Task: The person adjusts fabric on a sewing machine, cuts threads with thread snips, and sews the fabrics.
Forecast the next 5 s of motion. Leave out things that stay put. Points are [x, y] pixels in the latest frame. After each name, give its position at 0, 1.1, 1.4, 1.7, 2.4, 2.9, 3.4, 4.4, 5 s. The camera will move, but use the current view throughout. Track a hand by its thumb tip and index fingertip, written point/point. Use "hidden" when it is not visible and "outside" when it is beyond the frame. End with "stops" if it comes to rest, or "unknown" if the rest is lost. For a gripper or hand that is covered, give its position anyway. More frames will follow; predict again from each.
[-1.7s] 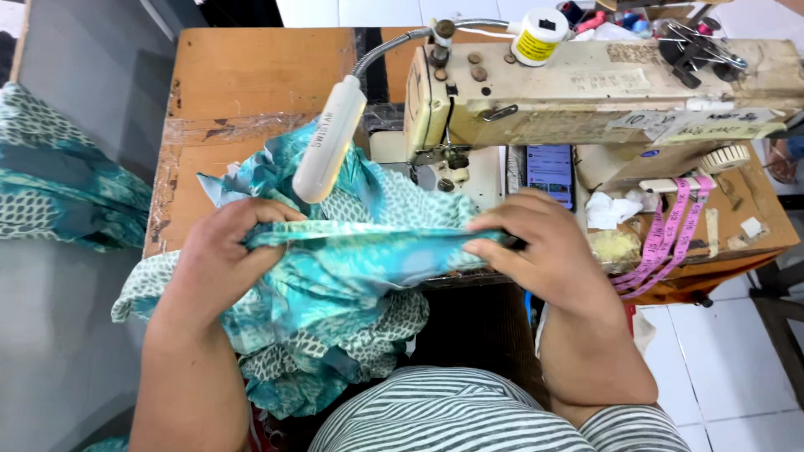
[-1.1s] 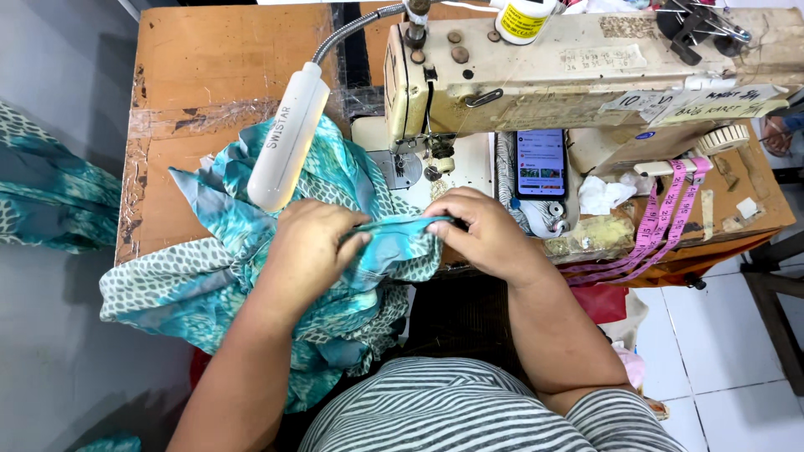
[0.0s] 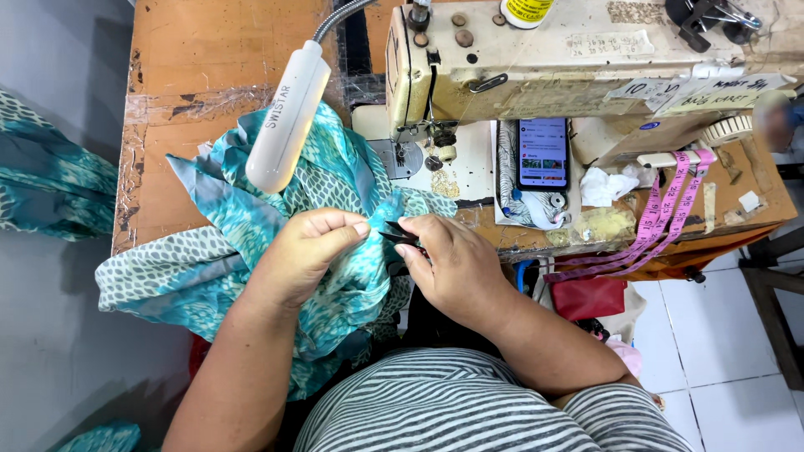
teal patterned fabric garment: [270, 232] [275, 233] [275, 234] [276, 235] [277, 236] [276, 235] [276, 235] [280, 243] [281, 244]
black thread snips: [403, 235] [403, 243] [404, 245] [400, 243] [401, 245] [401, 248] [398, 249] [436, 243] [492, 222]
left hand: [360, 231]/[371, 223] [359, 241]/[370, 240] [362, 239]/[372, 239] [373, 242]/[382, 243] [373, 242]/[383, 243] [373, 242]/[382, 243] [371, 243]/[379, 248] [391, 239]/[398, 248] [402, 261]/[398, 256]
right hand: [402, 249]/[404, 224] [407, 255]/[403, 238] [410, 254]/[405, 237] [412, 254]/[403, 241] [418, 256]/[405, 245] [415, 258]/[406, 247] [412, 257]/[401, 246] [422, 219]/[436, 228] [419, 227]/[427, 240]

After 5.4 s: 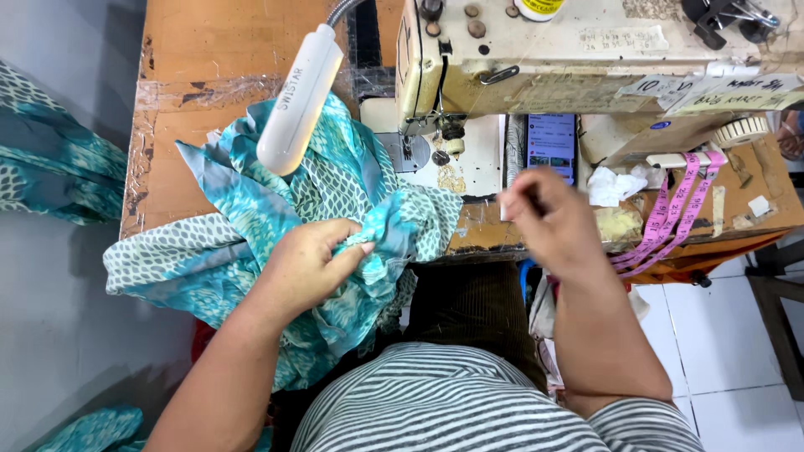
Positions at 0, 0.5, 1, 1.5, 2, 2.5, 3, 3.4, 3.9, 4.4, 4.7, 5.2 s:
black thread snips: [535, 201] [449, 224] [459, 214] [453, 209] [427, 227] [411, 238] [415, 234] [413, 238] [434, 238] [414, 246] [414, 250] [407, 252]
left hand: [365, 251]/[367, 240] [358, 266]/[361, 252] [367, 247]/[364, 247] [337, 227]/[337, 230] [373, 224]/[349, 225] [376, 227]/[350, 230] [378, 228]/[351, 230] [382, 234]/[362, 234] [394, 256]/[382, 256] [371, 244]/[379, 257] stops
right hand: [505, 190]/[509, 199] [420, 230]/[422, 230] [433, 219]/[433, 220] [426, 213]/[427, 216] [416, 241]/[426, 203] [406, 252]/[404, 218] [410, 246]/[408, 212] [406, 251]/[404, 212] [409, 235]/[414, 230] [410, 258]/[405, 226] [411, 261]/[405, 234] [411, 261]/[402, 240]

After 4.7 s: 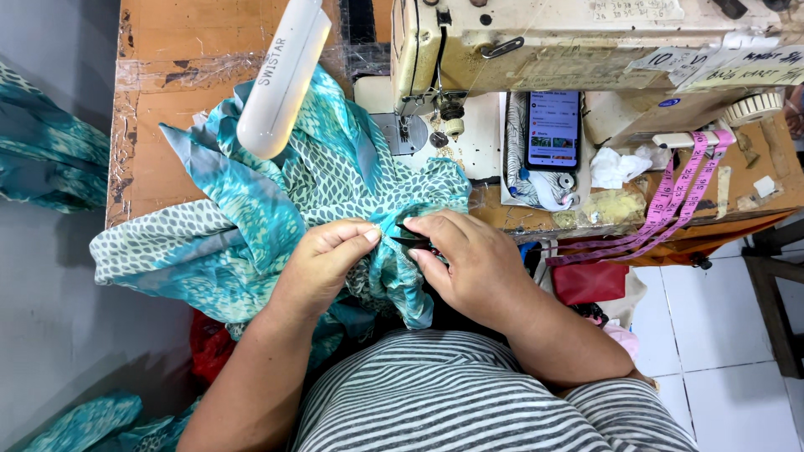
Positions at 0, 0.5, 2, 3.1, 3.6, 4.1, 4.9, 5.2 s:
black thread snips: [416, 240] [409, 242] [433, 253] hidden hidden hidden [459, 242] [448, 227]
left hand: [376, 235]/[385, 246] [376, 235]/[386, 243] [397, 240]/[402, 256] [392, 235]/[396, 251] [398, 251]/[397, 268] [382, 245]/[387, 261] [374, 232]/[381, 228] [350, 220]/[365, 219]
right hand: [413, 252]/[407, 224] [413, 252]/[404, 230] [416, 235]/[422, 237] [406, 255]/[416, 230] [415, 254]/[420, 261] [396, 304]/[426, 269] [449, 238]/[440, 231] [415, 244]/[413, 194]

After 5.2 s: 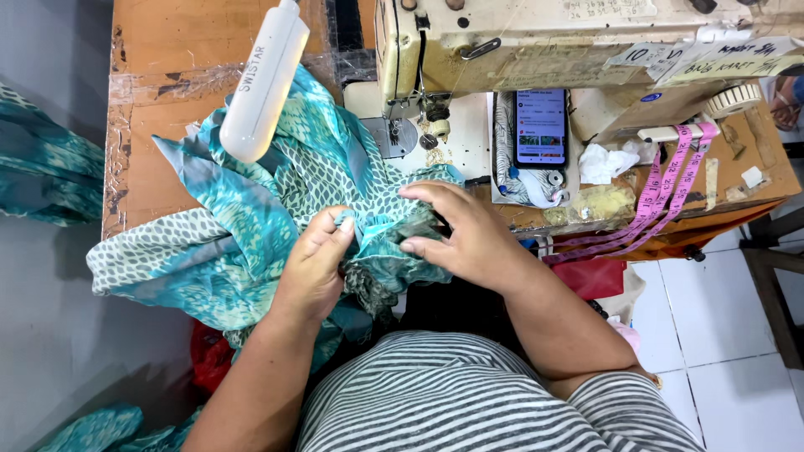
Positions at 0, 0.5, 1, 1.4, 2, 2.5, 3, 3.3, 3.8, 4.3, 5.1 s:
black thread snips: [438, 225] [470, 199] [413, 231] [409, 238] [411, 236] [412, 239] [409, 240] [408, 238] [417, 233] [398, 227] [416, 246]
left hand: [343, 221]/[357, 220] [345, 240]/[333, 222] [356, 238]/[368, 230] [363, 233]/[381, 231] [361, 236]/[380, 239] [353, 230]/[374, 241] [351, 239]/[368, 255] [354, 238]/[374, 252] [342, 222]/[361, 240] [346, 221]/[360, 252] [359, 223]/[375, 251]
right hand: [406, 243]/[403, 193] [442, 206]/[438, 202] [417, 249]/[415, 212] [412, 255]/[407, 222] [417, 252]/[411, 224] [408, 251]/[414, 223] [411, 253]/[408, 226] [410, 251]/[410, 224] [410, 240]/[423, 213] [402, 237]/[401, 217] [392, 238]/[394, 219]

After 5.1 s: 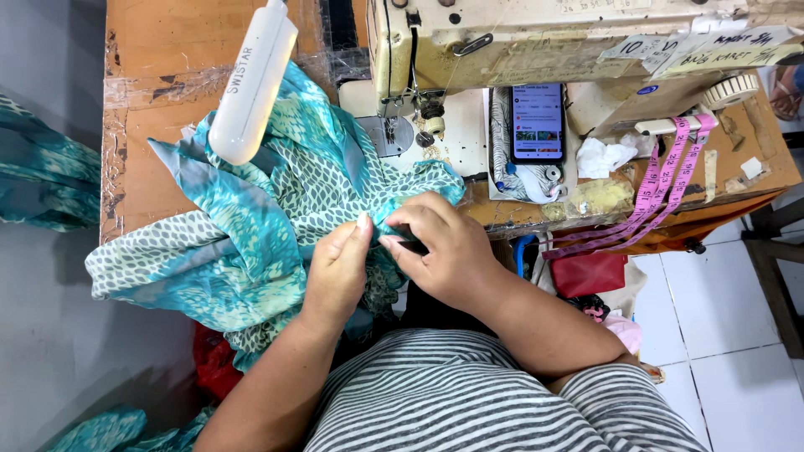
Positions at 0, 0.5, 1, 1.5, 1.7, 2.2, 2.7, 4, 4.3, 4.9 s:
black thread snips: [412, 244] [440, 220] [424, 235] [441, 206] [438, 217] [416, 232] [417, 224] [423, 236] [456, 200] [441, 196]
left hand: [356, 222]/[372, 249] [383, 229]/[391, 256] [415, 242]/[407, 240] [392, 235]/[399, 235] [376, 226]/[394, 228] [387, 220]/[402, 214] [389, 220]/[396, 212] [379, 224]/[390, 215] [385, 232]/[398, 236] [371, 203]/[374, 203]
right hand: [389, 236]/[390, 217] [413, 216]/[409, 220] [403, 239]/[394, 212] [417, 209]/[414, 194] [419, 208]/[413, 201] [404, 223]/[404, 211] [402, 224]/[407, 216] [397, 234]/[404, 233] [431, 197]/[429, 198] [415, 218]/[434, 163]

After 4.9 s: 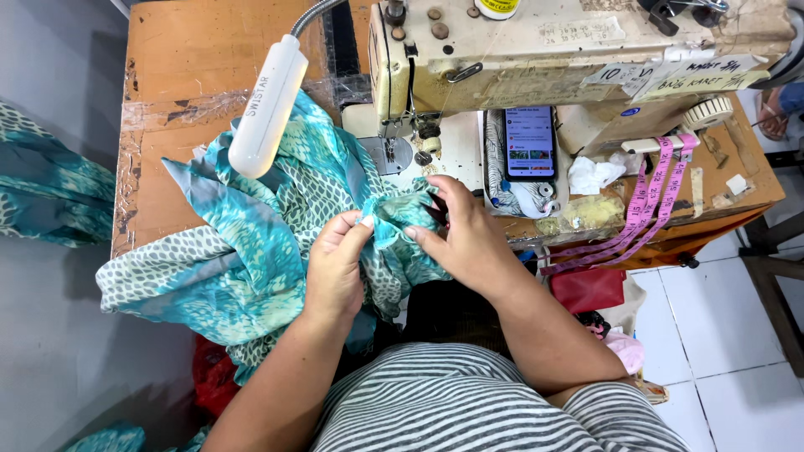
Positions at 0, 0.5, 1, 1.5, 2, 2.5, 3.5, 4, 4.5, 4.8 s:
black thread snips: [438, 211] [411, 227] [412, 224] [391, 257] [405, 227] [407, 225] [430, 231] [426, 239] [416, 226] [417, 226]
left hand: [371, 219]/[374, 218] [385, 216]/[387, 212] [381, 220]/[384, 210] [375, 217]/[378, 205] [384, 219]/[386, 210] [387, 221]/[390, 212] [390, 226]/[395, 219] [390, 222]/[396, 216] [394, 225]/[400, 216] [395, 226]/[402, 216]
right hand: [413, 233]/[431, 180] [412, 238]/[409, 209] [417, 233]/[410, 208] [396, 266]/[382, 239] [418, 238]/[407, 215] [423, 239]/[407, 215] [406, 247]/[417, 203] [411, 254]/[420, 224] [422, 238]/[420, 217] [424, 240]/[421, 222]

